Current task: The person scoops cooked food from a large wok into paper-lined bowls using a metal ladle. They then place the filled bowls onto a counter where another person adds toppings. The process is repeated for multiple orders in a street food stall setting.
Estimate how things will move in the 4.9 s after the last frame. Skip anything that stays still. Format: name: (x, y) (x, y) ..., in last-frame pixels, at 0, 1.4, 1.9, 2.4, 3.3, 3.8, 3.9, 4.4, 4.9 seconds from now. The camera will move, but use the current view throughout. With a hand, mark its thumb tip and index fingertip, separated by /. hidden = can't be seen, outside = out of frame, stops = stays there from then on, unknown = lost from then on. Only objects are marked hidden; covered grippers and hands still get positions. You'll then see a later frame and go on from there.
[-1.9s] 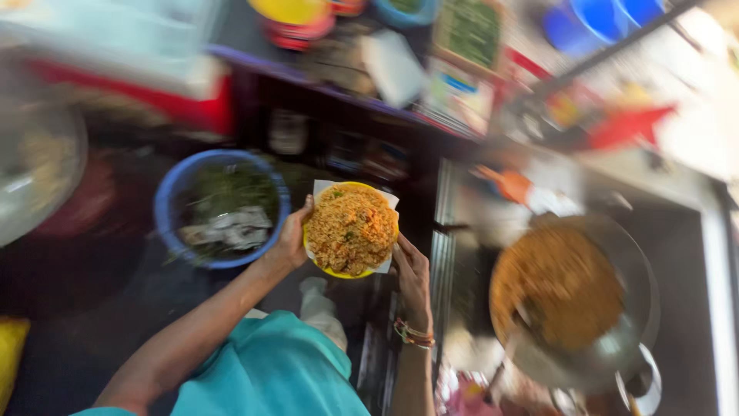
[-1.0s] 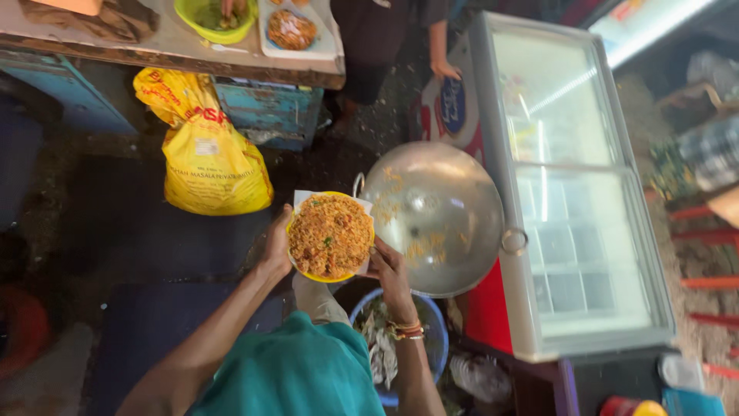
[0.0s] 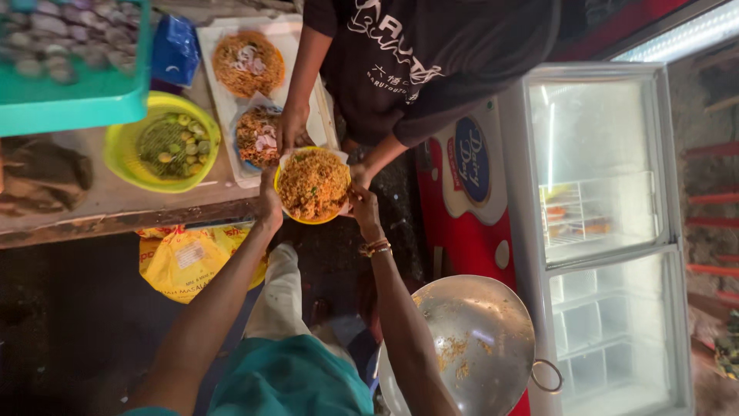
left hand: (268, 154)/(284, 146) (359, 356)/(339, 352) outside outside outside outside outside outside outside
right hand: (345, 182)/(345, 167) outside outside outside outside outside outside outside outside

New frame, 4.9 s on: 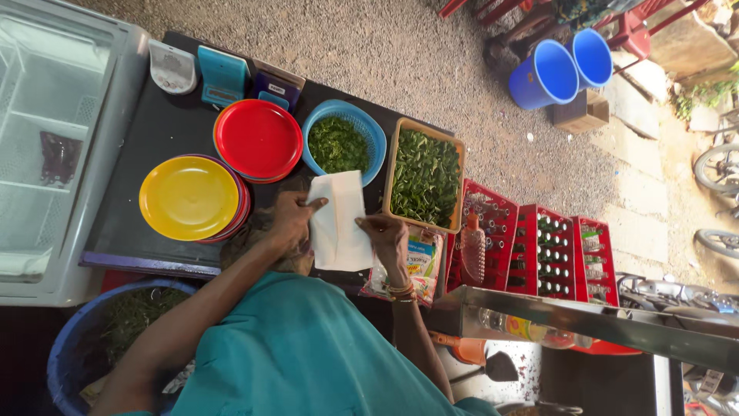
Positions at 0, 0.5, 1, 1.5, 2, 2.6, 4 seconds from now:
stack of white paper sheets: (339, 221) (325, 209) (332, 210) (344, 222) (350, 239) stops
white paper sheet: hidden hidden hidden hidden (269, 183) (281, 179) (267, 139)
white paper sheet: hidden hidden hidden hidden hidden (381, 187) (366, 203)
left hand: (325, 202)/(322, 206) (324, 193)/(315, 184) (329, 192)/(331, 201) (320, 195)/(313, 183) (271, 173)/(262, 162) (262, 149)/(250, 147) (245, 110)/(240, 103)
right hand: (359, 222)/(366, 220) (364, 230)/(371, 224) (362, 209)/(358, 196) (393, 211)/(384, 203) (339, 197)/(359, 172) (405, 199)/(399, 201) (288, 148)/(303, 149)

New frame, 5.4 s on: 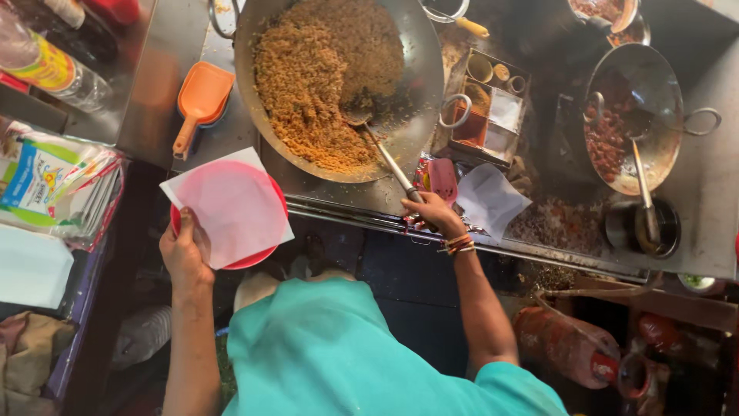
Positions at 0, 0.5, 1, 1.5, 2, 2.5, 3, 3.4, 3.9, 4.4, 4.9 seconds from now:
red plastic plate: (229, 215) (232, 178) (264, 138) (328, 87) (281, 87) (251, 98) (332, 100) (310, 81) (271, 83) (314, 82) (308, 82)
white paper sheet: (227, 207) (232, 173) (261, 131) (326, 76) (277, 78) (245, 89) (329, 93) (307, 74) (267, 75) (310, 77) (304, 75)
long metal ladle: (389, 159) (406, 152) (399, 173) (391, 134) (432, 149) (395, 167) (408, 138) (441, 133) (381, 164) (416, 146) (402, 140)
left hand: (188, 211)/(193, 203) (181, 171)/(193, 163) (219, 125)/(230, 121) (286, 74)/(297, 71) (227, 76)/(248, 67) (189, 94)/(208, 80) (283, 85)/(305, 79) (259, 75)/(279, 63) (213, 79)/(232, 63) (272, 83)/(288, 70) (261, 79)/(279, 64)
right hand: (404, 200)/(407, 204) (444, 170)/(442, 174) (438, 222)/(432, 220) (427, 216)/(438, 193) (480, 174)/(477, 170) (439, 207)/(433, 211) (439, 221)/(451, 197) (470, 188)/(477, 174) (408, 197)/(405, 201) (441, 209)/(445, 194) (417, 177)/(419, 175)

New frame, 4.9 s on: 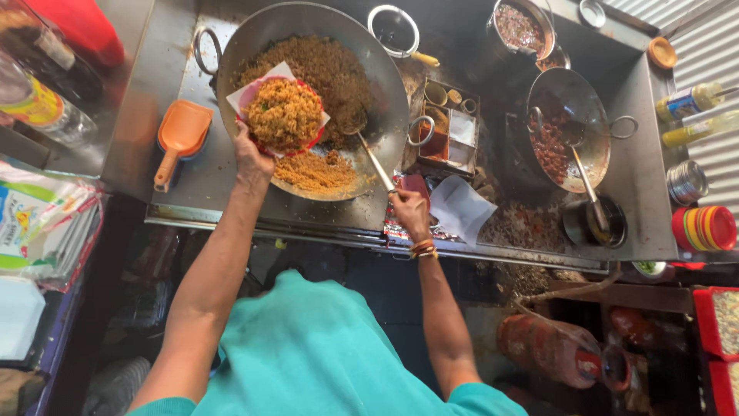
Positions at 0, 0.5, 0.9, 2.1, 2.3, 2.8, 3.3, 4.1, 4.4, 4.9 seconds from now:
red plastic plate: (282, 116) (307, 123) (295, 121) (239, 307) (245, 400) outside outside outside outside outside
white paper sheet: (278, 109) (305, 116) (295, 115) (235, 306) (240, 402) outside outside outside outside outside
long metal ladle: (374, 162) (396, 161) (368, 168) hidden hidden hidden hidden hidden hidden hidden
left hand: (238, 114)/(254, 100) (265, 116)/(283, 106) (257, 114)/(271, 105) (214, 356)/(208, 335) outside outside outside outside outside outside
right hand: (391, 194)/(393, 192) (415, 208)/(419, 200) (386, 199)/(387, 196) (267, 267)/(247, 261) (255, 358)/(233, 353) outside outside outside outside outside

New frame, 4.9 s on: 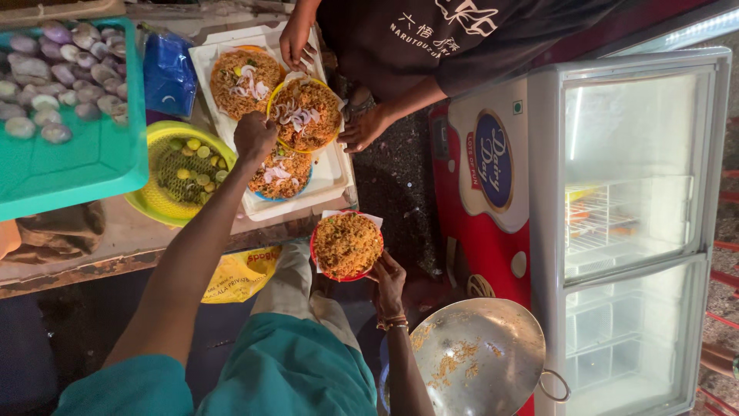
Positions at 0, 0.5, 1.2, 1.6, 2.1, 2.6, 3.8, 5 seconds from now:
yellow plate of fried rice: (305, 114) (302, 112) (302, 99) (301, 92) (301, 96) (301, 96) (301, 96) (279, 70)
red plastic plate: (346, 245) (335, 223) (328, 189) (324, 169) (325, 168) (327, 168) (316, 168) (318, 159)
white paper sheet: (348, 242) (337, 220) (329, 185) (324, 165) (325, 164) (327, 164) (315, 165) (319, 156)
blue plate of fried rice: (281, 171) (281, 171) (281, 171) (281, 171) (266, 159) (269, 164) (261, 160) (261, 160)
white foam tray: (269, 116) (269, 116) (269, 116) (269, 116) (269, 116) (269, 116) (263, 89) (257, 72)
orange plate of fried rice: (246, 83) (246, 83) (246, 83) (246, 83) (246, 83) (246, 83) (246, 77) (221, 83)
left hand: (276, 113)/(267, 110) (272, 110)/(264, 111) (267, 79)/(259, 72) (262, 88)/(261, 77) (252, 127)/(251, 129) (253, 153)/(248, 153) (220, 88)/(210, 86) (199, 90)/(203, 98)
right hand: (375, 256)/(375, 242) (362, 227)/(365, 214) (352, 190)/(357, 178) (351, 166)/(357, 153) (349, 169)/(350, 160) (353, 167)/(351, 157) (326, 134)/(329, 131) (322, 60)/(315, 62)

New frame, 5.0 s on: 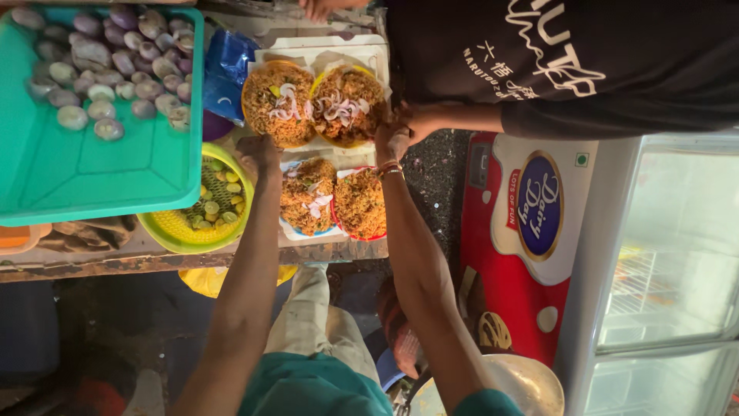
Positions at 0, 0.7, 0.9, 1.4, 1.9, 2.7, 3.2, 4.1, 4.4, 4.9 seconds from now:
white foam tray: (320, 98) (315, 82) (315, 82) hidden hidden hidden hidden hidden hidden hidden
orange plate of fried rice: (281, 104) (277, 89) (277, 89) hidden hidden hidden hidden hidden hidden hidden
left hand: (265, 121)/(267, 129) (334, 207)/(327, 192) (365, 298)/(373, 286) outside outside outside outside outside outside outside
right hand: (397, 107)/(388, 106) (384, 253)/(383, 241) (369, 358)/(368, 344) outside outside outside outside outside outside outside

